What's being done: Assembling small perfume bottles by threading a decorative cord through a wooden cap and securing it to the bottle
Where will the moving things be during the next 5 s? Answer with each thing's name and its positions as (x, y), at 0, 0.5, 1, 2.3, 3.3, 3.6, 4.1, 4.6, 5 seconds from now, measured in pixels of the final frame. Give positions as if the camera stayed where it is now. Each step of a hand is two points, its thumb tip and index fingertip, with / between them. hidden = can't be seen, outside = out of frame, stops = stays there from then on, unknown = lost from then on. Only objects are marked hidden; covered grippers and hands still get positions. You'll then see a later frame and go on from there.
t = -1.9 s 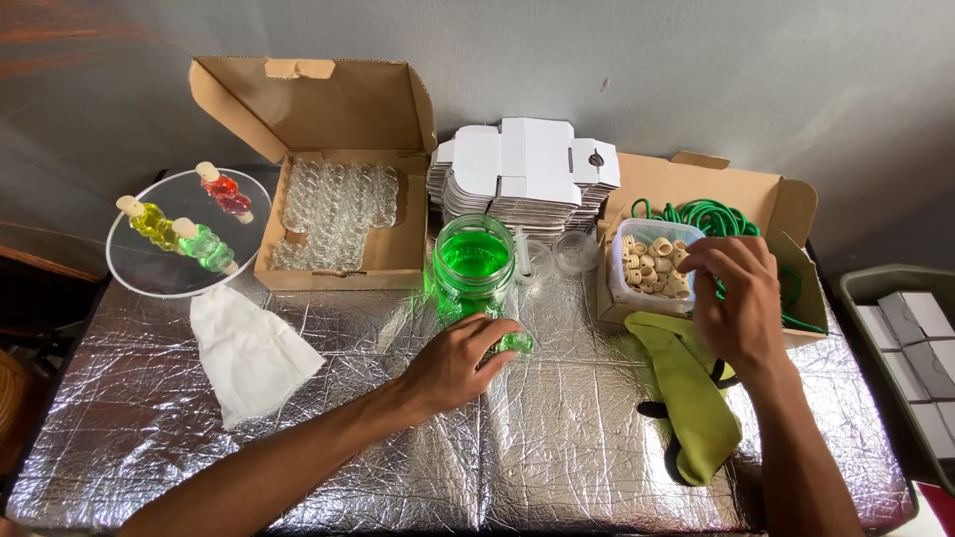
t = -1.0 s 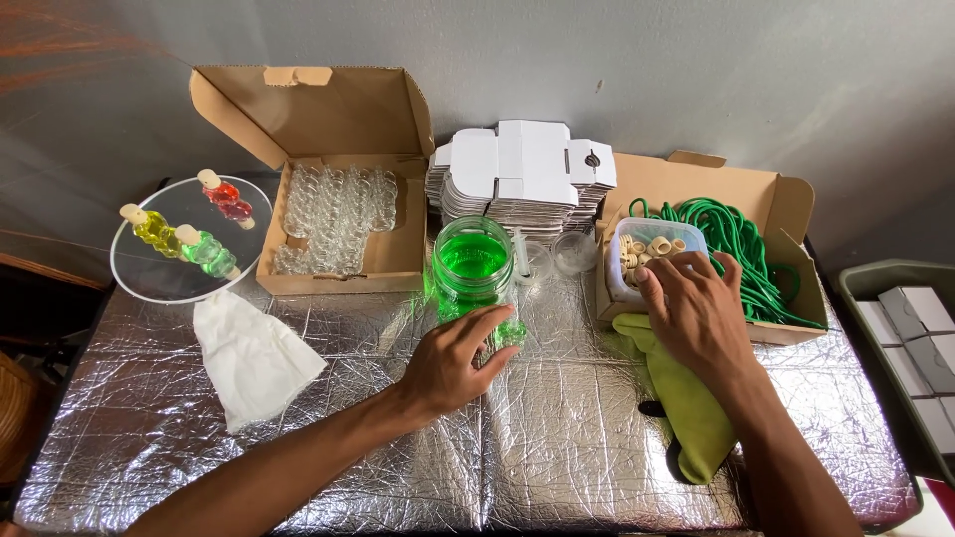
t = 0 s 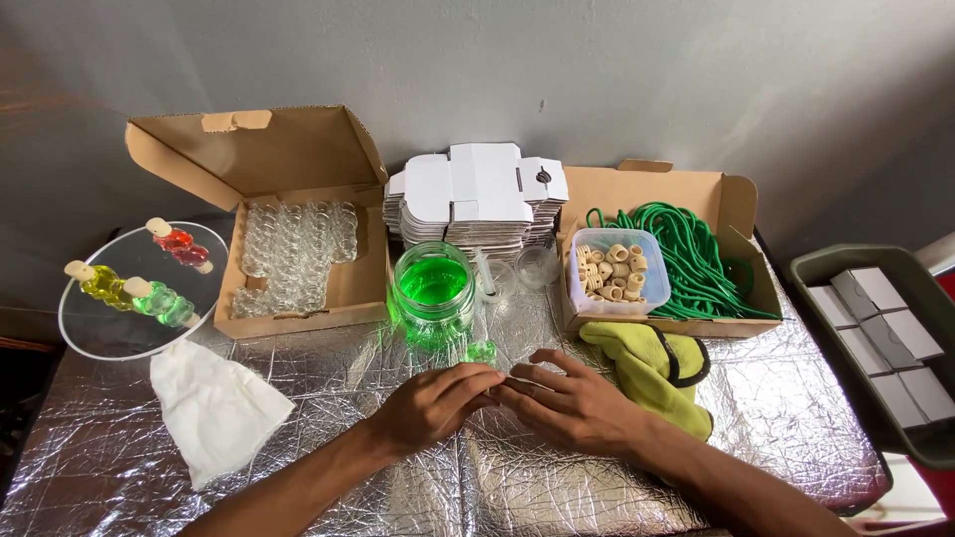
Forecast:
green cord: hidden hidden hidden (685, 338) (546, 379) stops
ribbed wooden cap: hidden hidden hidden hidden hidden hidden hidden (533, 328) (501, 345)
left hand: (486, 394)/(497, 375) (482, 395)/(501, 385) (487, 397)/(503, 383) (497, 405)/(497, 383) (498, 408)/(504, 394) (499, 406)/(504, 394) (499, 405)/(505, 392) (501, 407)/(494, 363) (480, 380)/(471, 356)
right hand: (518, 411)/(501, 390) (714, 256)/(698, 232) (684, 257)/(697, 259) (799, 155)/(715, 212) (592, 250)/(617, 266) (612, 251)/(620, 265) (589, 261)/(627, 265) (539, 338)/(535, 341) (468, 370)/(474, 376)

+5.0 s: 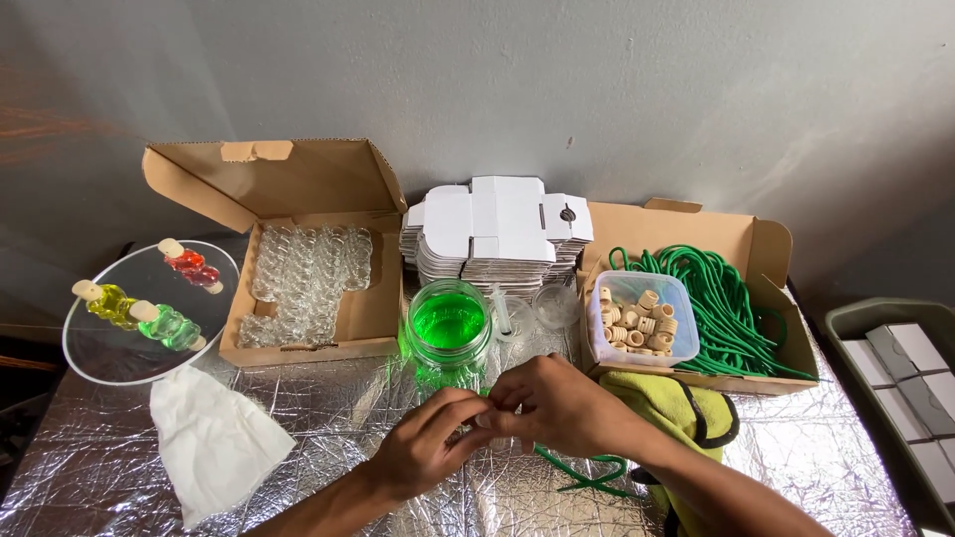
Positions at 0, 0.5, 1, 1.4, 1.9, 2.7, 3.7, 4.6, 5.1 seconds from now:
green cord: (585, 473) (585, 473) (585, 473) (585, 473) (585, 473) (585, 473) (585, 473) (537, 424) (603, 428)
ribbed wooden cap: (519, 399) (472, 423) (476, 410) (468, 397) (466, 399) (464, 393) hidden hidden hidden
left hand: (494, 431)/(486, 406) (477, 435)/(475, 408) (472, 415)/(478, 393) (466, 403)/(471, 383) (464, 402)/(469, 386) (471, 404)/(464, 383) (474, 429)/(444, 466) (490, 436)/(464, 460) (492, 440)/(466, 461)
right hand: (483, 424)/(488, 430) (480, 429)/(470, 438) (477, 410)/(476, 437) (470, 408)/(467, 434) (468, 407)/(470, 425) (566, 379)/(514, 374) (623, 298)/(624, 299) (602, 496)/(576, 486) (601, 442)/(603, 441)

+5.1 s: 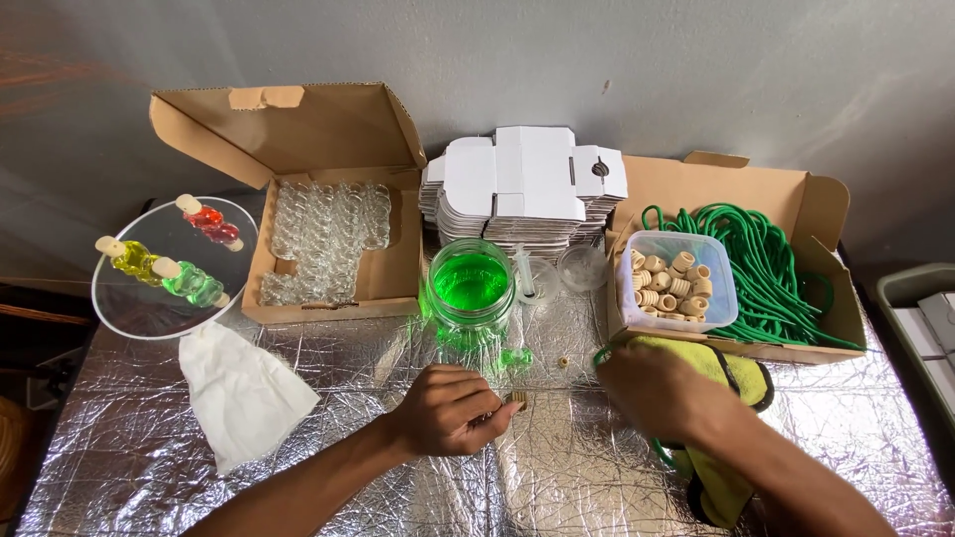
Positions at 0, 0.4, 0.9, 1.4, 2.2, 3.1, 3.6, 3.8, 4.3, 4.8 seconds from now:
ribbed wooden cap: (518, 400) (518, 400) (514, 390) (509, 379) (522, 395) (519, 410) (519, 404) (521, 412) (522, 409) (528, 405)
green cord: (634, 400) (620, 418) (578, 439) (576, 484) (554, 489) (553, 487) (560, 496) (566, 499) (573, 505) (589, 489)
left hand: (515, 406)/(487, 425) (516, 406)/(505, 411) (524, 410)/(526, 393) (508, 387)/(517, 376) (520, 415)/(536, 393) (525, 423)/(521, 403) (524, 422)/(520, 401) (528, 428)/(522, 404) stops
right hand: (626, 409)/(628, 408) (636, 374)/(566, 367) (574, 342)/(565, 354) (554, 380)/(549, 376) (547, 432)/(536, 418) (530, 425)/(532, 417) (541, 416)/(529, 393) (539, 420)/(535, 393) (536, 412)/(547, 413) (535, 406)/(560, 407)

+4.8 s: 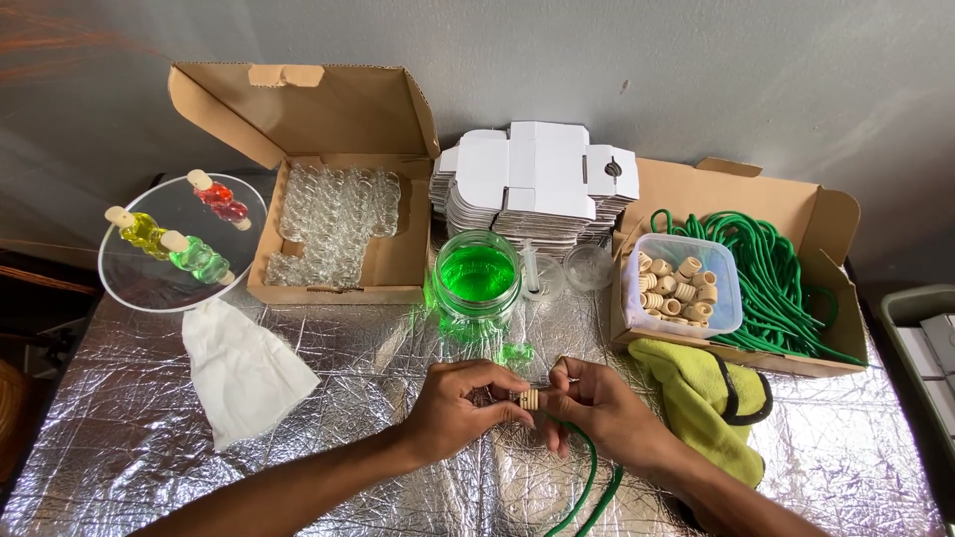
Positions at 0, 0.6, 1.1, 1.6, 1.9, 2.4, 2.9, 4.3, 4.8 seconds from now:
green cord: (591, 477) (588, 479) (589, 480) (588, 482) (585, 481) (575, 476) (554, 478) (549, 483) (528, 473)
left hand: (530, 420)/(523, 390) (531, 414)/(525, 390) (521, 397)/(519, 392) (497, 389)/(509, 400) (503, 383)/(505, 398) (506, 381)/(510, 369) (527, 401)/(532, 386) (535, 432)/(527, 381) (533, 423)/(526, 404)
right hand: (536, 399)/(561, 402) (536, 400)/(568, 403) (530, 403)/(565, 405) (529, 405)/(569, 407) (527, 407)/(560, 406) (540, 396)/(558, 395) (537, 405)/(542, 403) (531, 414)/(526, 399) (584, 371)/(582, 368)

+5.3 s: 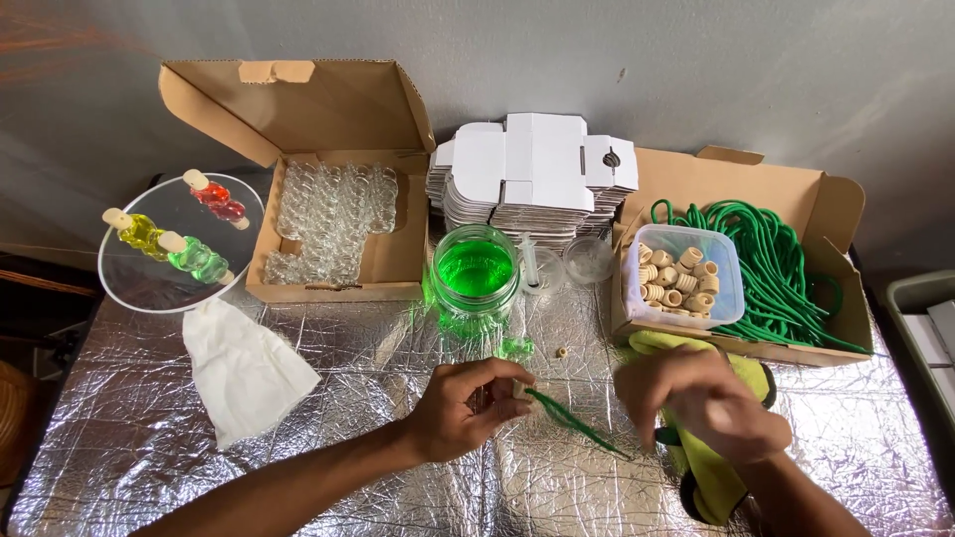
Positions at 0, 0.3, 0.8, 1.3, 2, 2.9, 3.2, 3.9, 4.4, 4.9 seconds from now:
ribbed wooden cap: (521, 391) (527, 399) (528, 411) (528, 399) (527, 395) hidden hidden hidden hidden (449, 346)
green cord: (570, 419) (526, 444) (517, 448) (527, 437) (539, 465) (592, 359) (582, 413) (539, 405) (528, 378) (467, 374)
left hand: (529, 410)/(532, 385) (523, 406)/(533, 391) (519, 421)/(545, 406) (522, 411)/(537, 387) (522, 402)/(541, 383) (500, 380)/(501, 378) (511, 423)/(522, 367) (521, 408)/(527, 406) (495, 369)/(471, 403) (539, 441)/(542, 393)
right hand: (712, 401)/(652, 432) (573, 390)/(558, 369) (562, 389)/(552, 388) (520, 462)/(527, 440) (520, 466)/(542, 485) (604, 349)/(615, 391) (583, 421)/(580, 451) (556, 416)/(545, 391) (584, 370)/(575, 363) (546, 403)/(540, 396)

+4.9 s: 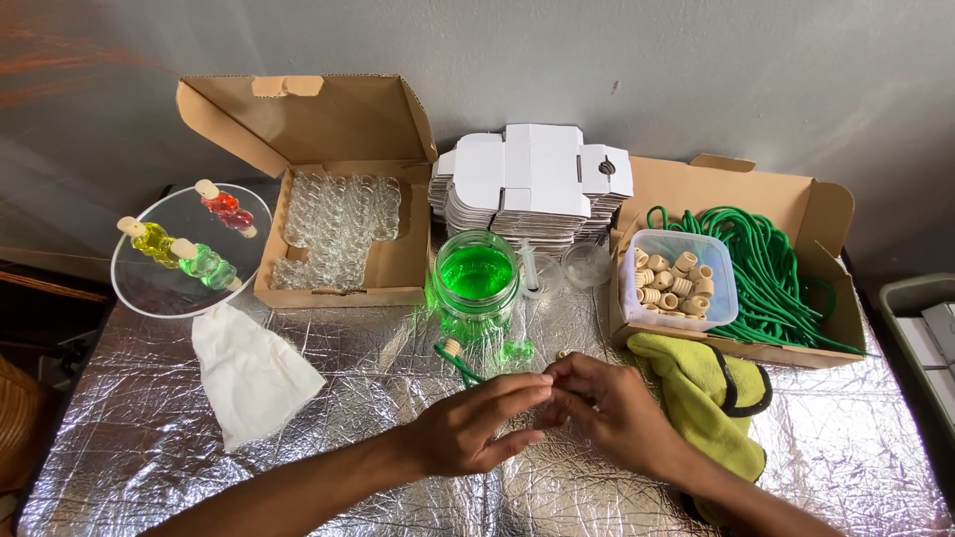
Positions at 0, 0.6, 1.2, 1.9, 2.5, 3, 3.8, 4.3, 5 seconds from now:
green cord: (469, 374) (513, 389) (507, 385) (509, 388) (504, 393) (502, 383) (501, 391) (451, 360) (487, 395)
left hand: (538, 439)/(541, 391) (520, 395)/(525, 378) (522, 392)/(523, 378) (522, 392)/(520, 387) (524, 406)/(532, 372) (521, 388)/(522, 377) (519, 394)/(525, 398) (519, 408)/(533, 399) (524, 405)/(528, 413)
right hand: (545, 403)/(540, 396) (538, 402)/(530, 390) (535, 400)/(535, 362) (537, 396)/(531, 392) (534, 406)/(532, 396) (547, 390)/(543, 384) (530, 409)/(529, 388) stops

